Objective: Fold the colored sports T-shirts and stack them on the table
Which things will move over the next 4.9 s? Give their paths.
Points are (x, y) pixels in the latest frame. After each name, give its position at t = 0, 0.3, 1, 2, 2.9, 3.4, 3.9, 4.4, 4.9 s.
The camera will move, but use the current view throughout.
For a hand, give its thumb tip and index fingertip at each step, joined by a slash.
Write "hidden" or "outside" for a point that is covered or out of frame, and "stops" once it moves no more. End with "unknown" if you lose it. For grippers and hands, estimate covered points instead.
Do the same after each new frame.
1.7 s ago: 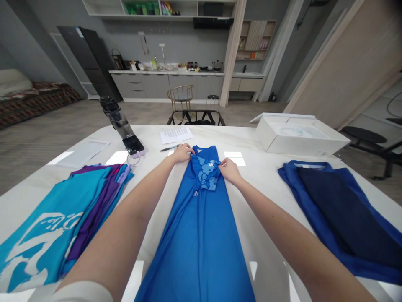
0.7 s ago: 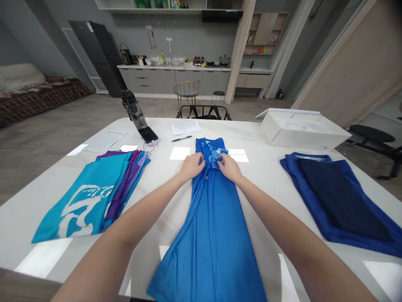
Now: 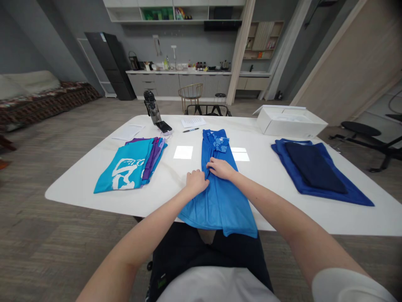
blue sports T-shirt: (219, 180) (219, 181) (222, 177) (224, 179) (225, 179) (220, 164) (220, 164) (221, 164) (220, 157)
left hand: (206, 179)/(203, 178) (204, 190)/(204, 187) (209, 217)/(209, 215) (208, 221)/(218, 224) (213, 223)/(213, 225) (211, 173)/(211, 175) (216, 168)/(214, 169) (216, 158)/(215, 159) (212, 139)/(213, 140)
right hand: (210, 169)/(207, 169) (211, 178)/(211, 178) (220, 187)/(217, 186) (238, 207)/(232, 204) (254, 218)/(247, 217) (238, 180)/(237, 178) (236, 180)/(234, 180) (230, 160)/(230, 161) (228, 142)/(225, 141)

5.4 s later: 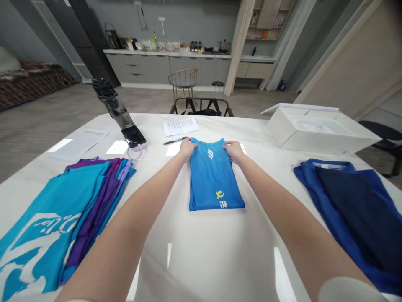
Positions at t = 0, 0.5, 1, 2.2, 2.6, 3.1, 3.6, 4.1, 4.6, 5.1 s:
blue sports T-shirt: (213, 176) (214, 174) (215, 180) (216, 191) (217, 204) (216, 201) (216, 201) (216, 201) (216, 201) (214, 194)
right hand: (222, 145)/(222, 144) (225, 161)/(230, 154) (234, 193)/(238, 186) (239, 210)/(241, 208) (240, 227)/(245, 223) (215, 166)/(212, 158) (222, 165)/(224, 154) (221, 202)/(223, 184) (229, 212)/(229, 194) (224, 160)/(229, 148)

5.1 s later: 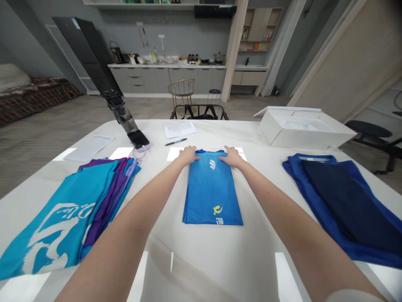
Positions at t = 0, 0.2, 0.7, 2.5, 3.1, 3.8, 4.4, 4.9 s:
blue sports T-shirt: (212, 188) (212, 189) (212, 184) outside (360, 210) stops
turquoise T-shirt with white print: (57, 220) (57, 220) (57, 220) (57, 220) (57, 220) (57, 220) (57, 220) (71, 217)
left hand: (199, 158)/(196, 150) (200, 159)/(196, 151) (200, 148)/(199, 148) (358, 160)/(348, 155) (356, 200)/(343, 182) (338, 243)/(333, 236) (122, 197)/(130, 194) (63, 207)/(64, 204)
right hand: (219, 158)/(224, 147) (218, 159)/(222, 150) (223, 151)/(224, 149) outside (344, 179)/(338, 170) (375, 233)/(361, 219) (144, 197)/(144, 197) (93, 190)/(108, 181)

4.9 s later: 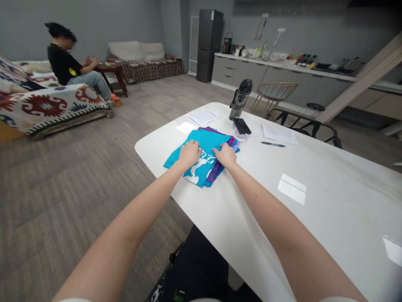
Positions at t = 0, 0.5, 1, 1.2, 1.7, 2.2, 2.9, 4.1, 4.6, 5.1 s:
turquoise T-shirt with white print: (197, 157) (198, 158) (227, 151) (269, 164) (306, 201) (304, 211) (301, 215) (300, 231) (298, 235) (316, 225)
left hand: (201, 149)/(199, 147) (202, 144)/(202, 146) (277, 148)/(275, 151) (357, 182)/(356, 186) (393, 237)/(392, 237) (333, 224)/(324, 222) (365, 237)/(355, 203) (317, 207)/(319, 204) (342, 213)/(333, 211) (339, 168)/(340, 168)
right hand: (214, 149)/(221, 147) (216, 146)/(219, 149) (293, 149)/(293, 158) (381, 185)/(377, 194) outside (351, 229)/(354, 235) (395, 241)/(397, 240) (344, 250)/(340, 250) (332, 216)/(330, 209) (348, 204)/(341, 203)

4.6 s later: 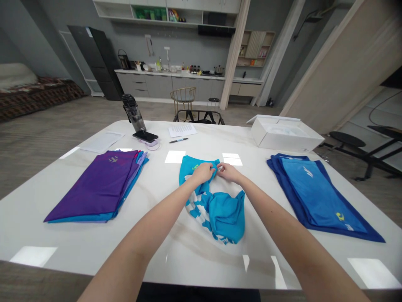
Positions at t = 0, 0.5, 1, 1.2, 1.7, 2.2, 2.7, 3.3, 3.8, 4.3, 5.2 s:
turquoise T-shirt with white print: (210, 200) (210, 187) (203, 193) (203, 190) (203, 187) (205, 188) (225, 180) (206, 232) (204, 204) (205, 207) hidden
left hand: (216, 170)/(214, 171) (190, 145)/(194, 144) (181, 147)/(186, 149) (182, 151)/(188, 155) (192, 154)/(181, 143) (194, 159)/(193, 163) (169, 105)/(179, 111) (149, 99)/(155, 110) (170, 161)/(171, 162) (189, 172)/(188, 170) (142, 45)/(151, 55)
right hand: (218, 174)/(217, 169) (214, 163)/(213, 164) (199, 177)/(201, 182) (203, 164)/(205, 154) (202, 157)/(202, 156) (214, 155)/(219, 156) (261, 111)/(261, 112) (258, 204)/(242, 191) (230, 168)/(230, 168) (226, 177)/(230, 177) (362, 73)/(335, 80)

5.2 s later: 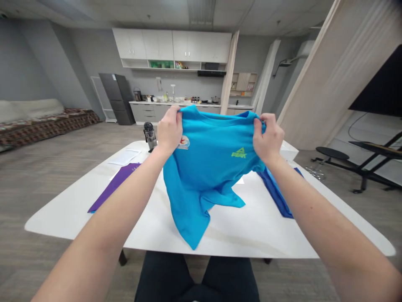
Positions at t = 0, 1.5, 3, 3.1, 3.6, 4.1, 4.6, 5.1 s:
turquoise T-shirt with white print: (207, 164) (209, 189) (209, 182) (209, 182) (210, 187) (213, 198) stops
left hand: (182, 112)/(182, 112) (200, 167)/(197, 162) (199, 210)/(201, 208) (200, 209)/(203, 206) (200, 218)/(202, 218) (200, 226)/(197, 226) (179, 239)/(187, 236) (177, 226)/(178, 232)
right hand: (258, 120)/(257, 120) (222, 166)/(226, 162) (222, 210)/(221, 199) (222, 210)/(222, 202) (248, 220)/(244, 218) (241, 228)/(249, 232) (245, 236)/(256, 235) (246, 238)/(256, 236)

